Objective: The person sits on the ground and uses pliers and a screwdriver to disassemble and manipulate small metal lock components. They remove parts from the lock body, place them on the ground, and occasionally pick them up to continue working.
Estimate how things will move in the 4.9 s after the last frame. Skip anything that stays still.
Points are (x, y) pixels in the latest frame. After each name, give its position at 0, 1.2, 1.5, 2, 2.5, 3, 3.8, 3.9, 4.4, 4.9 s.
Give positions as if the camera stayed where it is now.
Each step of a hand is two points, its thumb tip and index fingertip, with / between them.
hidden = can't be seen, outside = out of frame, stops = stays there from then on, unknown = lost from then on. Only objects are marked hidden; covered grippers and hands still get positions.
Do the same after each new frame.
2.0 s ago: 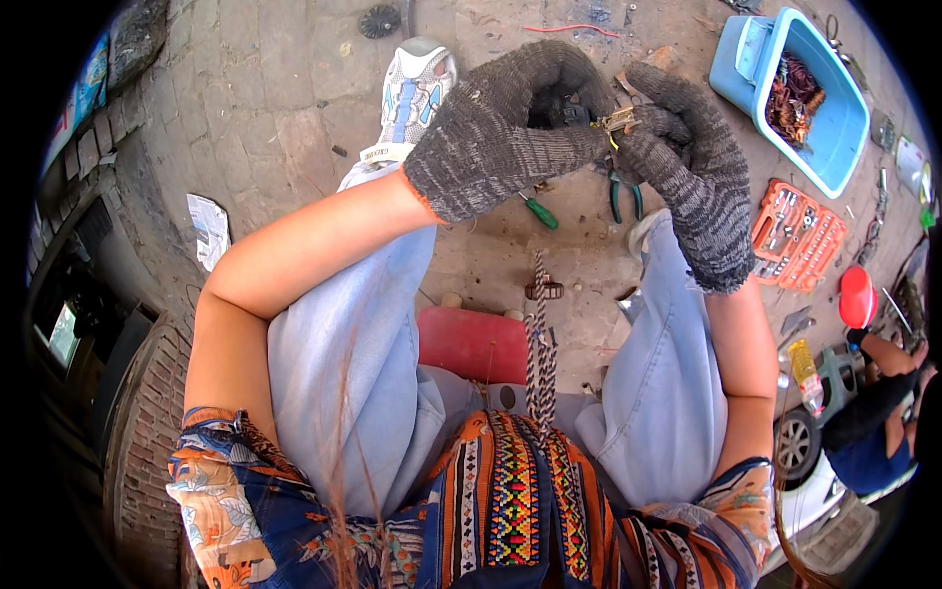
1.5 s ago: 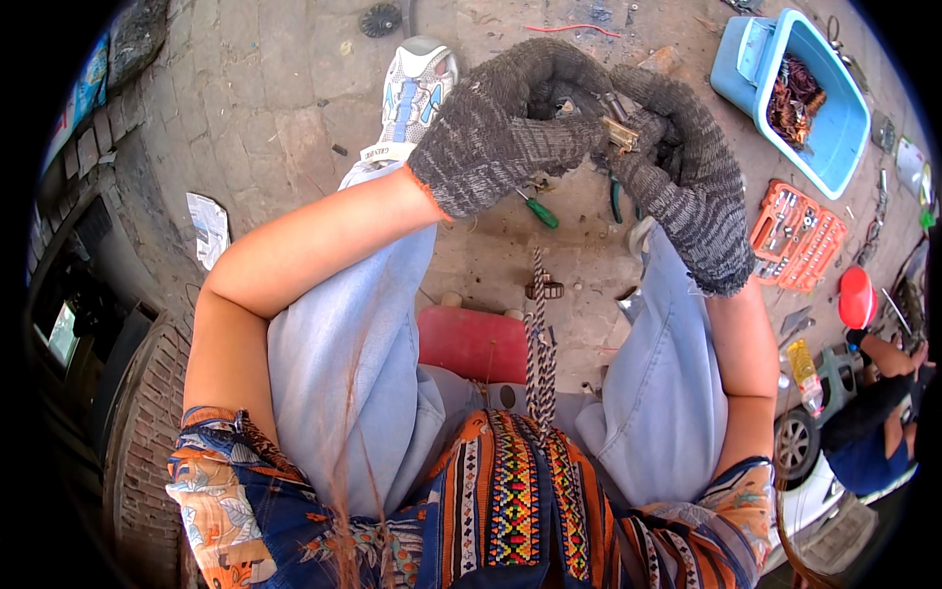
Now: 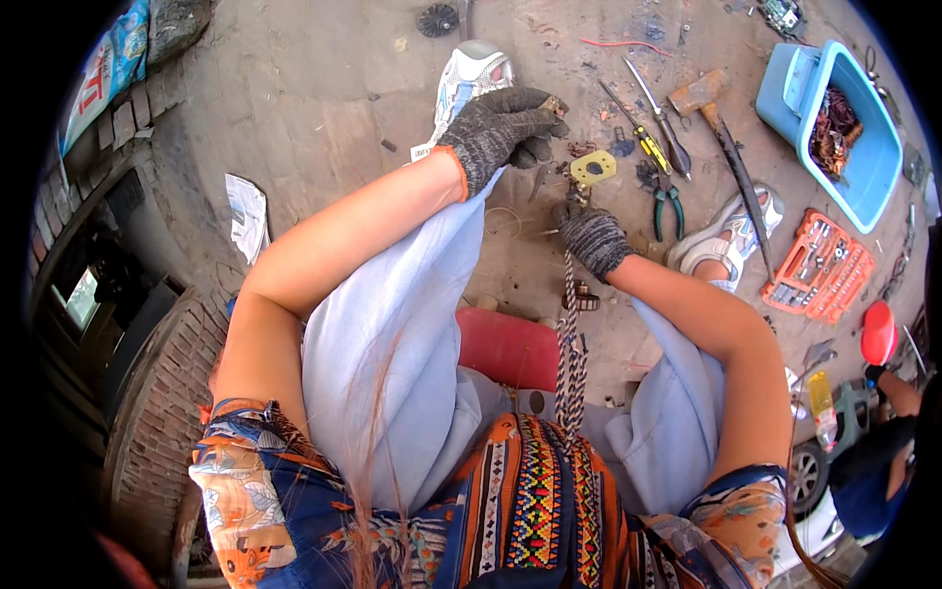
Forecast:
small brass lock component: (555, 106) (570, 112) (569, 113) hidden hidden hidden (531, 161) (539, 159) (578, 171) (558, 175)
green-handled screwdriver: (564, 230) (607, 124) (606, 122) (605, 123) (604, 124) (597, 123) (595, 129) (603, 133) (598, 140) (624, 150)
left hand: (553, 115)/(560, 113) (573, 116)/(567, 118) (572, 116)/(564, 115) (571, 116)/(559, 113) (570, 118)/(557, 112) (569, 118)/(556, 113) (535, 163)/(532, 165) (542, 162)/(540, 162) (564, 183)/(560, 182) (551, 180)/(546, 180)
right hand: (573, 226)/(570, 215) (614, 148)/(605, 124) (612, 145)/(606, 123) (609, 138)/(603, 121) (619, 135)/(607, 120) (604, 139)/(597, 123) (606, 151)/(595, 126) (607, 148)/(596, 120) (588, 177)/(585, 164) (607, 180)/(606, 173)

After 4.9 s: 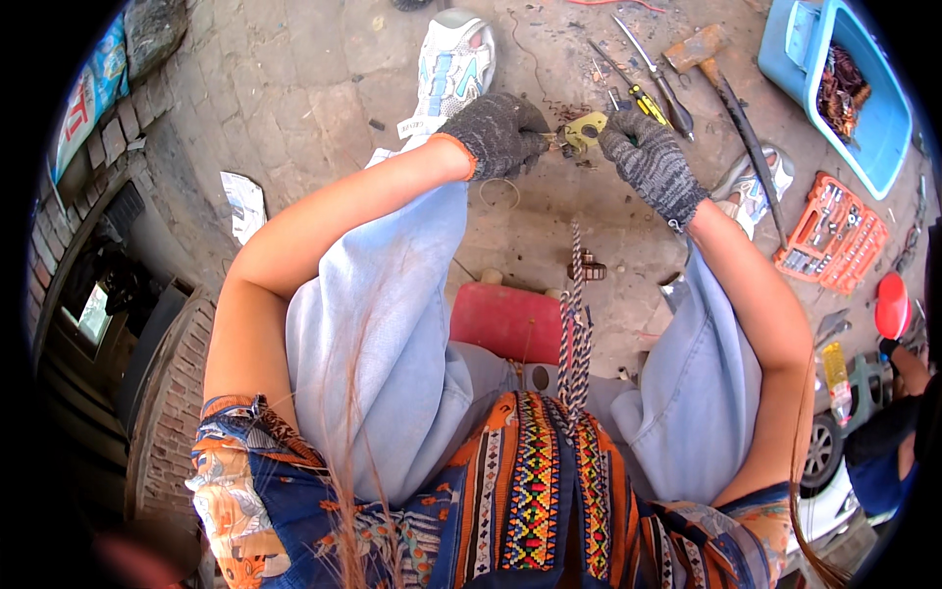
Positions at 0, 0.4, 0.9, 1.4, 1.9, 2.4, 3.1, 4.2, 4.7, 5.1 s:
small brass lock component: (551, 138) (542, 146) (514, 129) (531, 109) (425, 346) (516, 412) (535, 423) (532, 336) (534, 309) (539, 311)
green-handled needle-nose pliers: (664, 173) (664, 173) (664, 173) (672, 175) outside outside outside outside outside (501, 559)
green-handled screwdriver: (615, 106) (588, 107) (548, 211) stops
left hand: (543, 144)/(539, 145) (532, 149)/(523, 148) (517, 133)/(510, 133) (537, 116)/(527, 120) (407, 399)/(436, 302) (503, 432)/(526, 392) (515, 430)/(527, 408) (517, 349)/(515, 326) (514, 323)/(526, 299) (530, 330)/(535, 310)
right hand: (603, 141)/(602, 134) (597, 169)/(598, 155) (652, 178)/(664, 151) (654, 178)/(671, 151) (637, 312)/(631, 262) (561, 439)/(566, 385) (569, 428)/(575, 409) (576, 376)/(626, 347) (579, 400)/(581, 353) (635, 338)/(675, 312)

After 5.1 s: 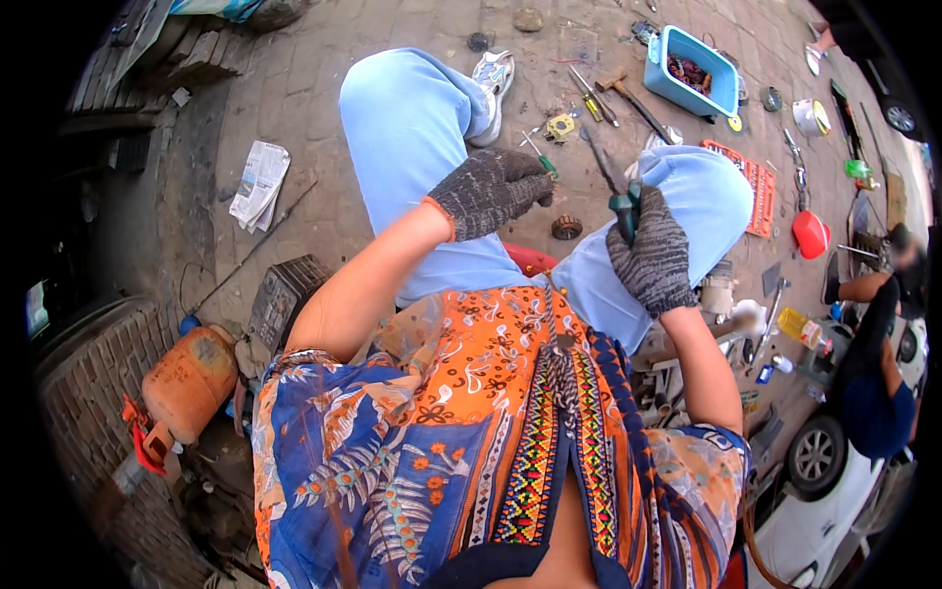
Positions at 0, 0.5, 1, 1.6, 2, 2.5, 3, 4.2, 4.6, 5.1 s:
small brass lock component: (551, 180) (551, 204) (557, 193) (517, 135) (535, 149) (537, 161) (558, 151) (566, 135) (559, 143) (564, 148)
green-handled needle-nose pliers: (621, 199) (638, 174) (590, 213) (580, 251) (582, 249) (581, 251) (593, 251) (604, 269) (599, 263) (593, 265)
left hand: (546, 193)/(545, 194) (538, 209)/(551, 210) (544, 201)/(557, 199) (511, 147)/(525, 138) (523, 168)/(538, 147) (521, 175)/(534, 153) (532, 162)/(533, 151) (546, 146)/(572, 138) (547, 157)/(568, 149) (568, 164)/(578, 142)
right hand: (619, 227)/(638, 190) (629, 213)/(618, 180) (593, 243)/(573, 228) (599, 299)/(573, 270) (598, 294)/(575, 269) (585, 300)/(573, 263) (583, 282)/(584, 266) (596, 316)/(575, 254) (599, 305)/(570, 253) (595, 298)/(566, 257)

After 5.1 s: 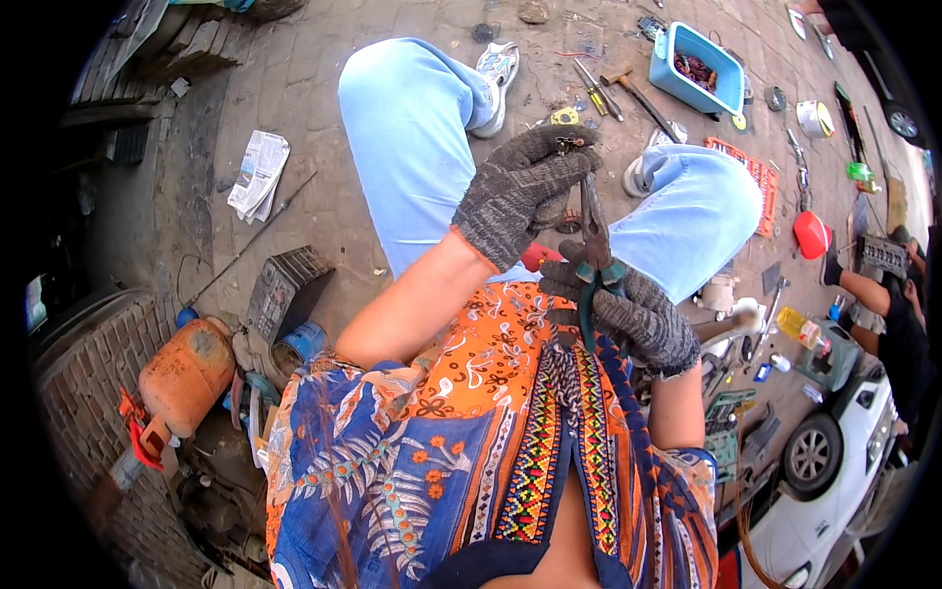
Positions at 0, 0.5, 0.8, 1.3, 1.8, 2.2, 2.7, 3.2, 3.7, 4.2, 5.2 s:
small brass lock component: (571, 144) (565, 153) (598, 193) (593, 189) (606, 189) (617, 197) (577, 182) (566, 164) (566, 152) (575, 170) hidden
green-handled needle-nose pliers: (598, 264) (656, 210) (664, 180) (669, 184) (675, 193) (685, 187) (652, 235) (619, 238) (620, 241) (616, 248) (715, 154)
left hand: (575, 161)/(585, 139) (564, 159)/(576, 125) (588, 192)/(613, 150) (580, 187)/(606, 147) (589, 199)/(607, 172) (584, 197)/(606, 179) (548, 207)/(573, 169) (545, 155)/(578, 178) (537, 138)/(570, 171) (563, 171)/(572, 181) (502, 85)/(524, 86)
right hand: (600, 298)/(570, 254) (615, 243)/(616, 200) (616, 201)/(626, 166) (606, 205)/(632, 163) (616, 207)/(643, 167) (641, 199)/(644, 166) (630, 257)/(619, 226) (603, 260)/(610, 234) (604, 261)/(609, 236) (602, 268)/(605, 250) (720, 176)/(690, 147)

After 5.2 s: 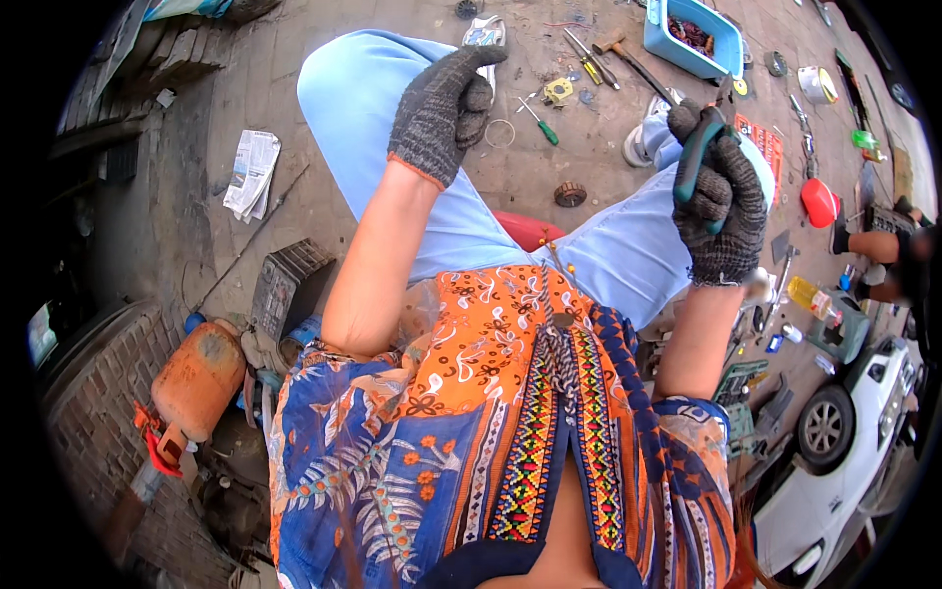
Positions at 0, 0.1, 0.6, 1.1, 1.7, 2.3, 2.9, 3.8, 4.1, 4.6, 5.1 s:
small brass lock component: hidden hidden hidden hidden (603, 102) (622, 154) (597, 129) (572, 99) (568, 102) (589, 116) (560, 94)
green-handled needle-nose pliers: (715, 121) (716, 117) (675, 150) (665, 161) (680, 133) (726, 158) (704, 148) (660, 185) (661, 183) (634, 179) (625, 198)
left hand: (477, 60)/(502, 59) (480, 61)/(498, 64) (465, 160)/(454, 161) (456, 155)/(450, 160) (598, 111)/(601, 97) (606, 174)/(609, 157) (582, 136)/(587, 132) (543, 112)/(547, 82) (542, 117)/(545, 91) (566, 127)/(571, 113) (537, 113)/(545, 95)
right hand: (721, 144)/(687, 113) (729, 137)/(687, 106) (667, 162)/(637, 150) (628, 172)/(617, 167) (637, 144)/(628, 131) (634, 183)/(662, 146) (659, 172)/(651, 145) (656, 207)/(659, 178) (659, 205)/(666, 176) (622, 216)/(625, 177) (615, 233)/(619, 214)

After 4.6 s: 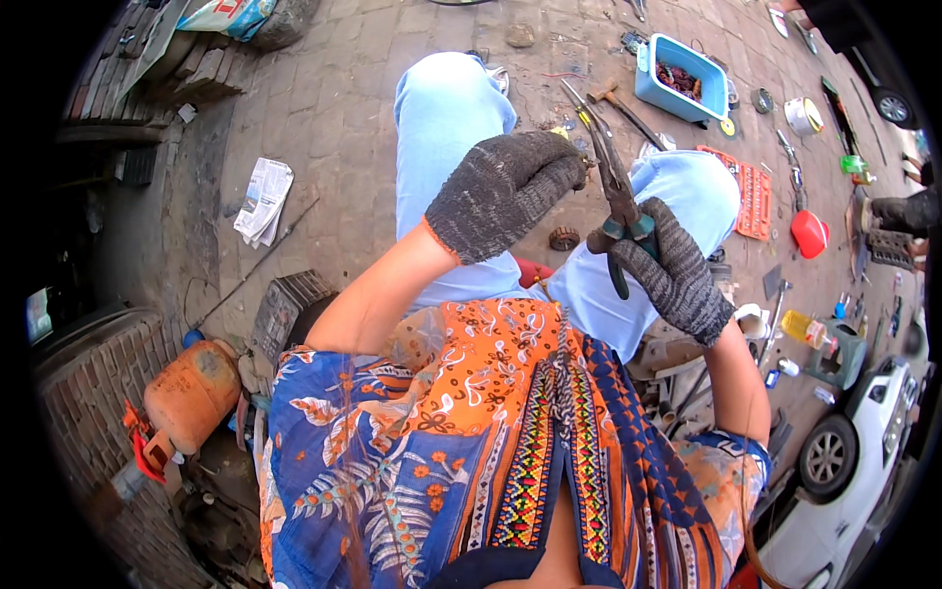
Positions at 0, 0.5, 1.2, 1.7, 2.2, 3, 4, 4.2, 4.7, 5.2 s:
small brass lock component: (586, 162) (562, 143) (554, 154) hidden hidden (570, 162) hidden hidden (558, 178) hidden
green-handled needle-nose pliers: (627, 221) (618, 238) (637, 239) (637, 258) (622, 239) (636, 251) (623, 253) (628, 245) (639, 229) (638, 240)
left hand: (566, 172)/(571, 160) (541, 159)/(549, 144) (576, 173)/(577, 170) (569, 158)/(585, 174) (554, 141)/(574, 153) (559, 187)/(571, 181) (560, 204)/(559, 186) (550, 193)/(555, 194) (542, 170)/(557, 181) (559, 186)/(564, 182)
right hand: (615, 255)/(619, 220) (609, 270)/(613, 254) (625, 257)/(644, 231) (621, 279)/(630, 247) (620, 259)/(632, 222) (622, 273)/(634, 243) (627, 277)/(640, 238) (638, 267)/(648, 230) (644, 250)/(650, 213) (645, 261)/(651, 224)

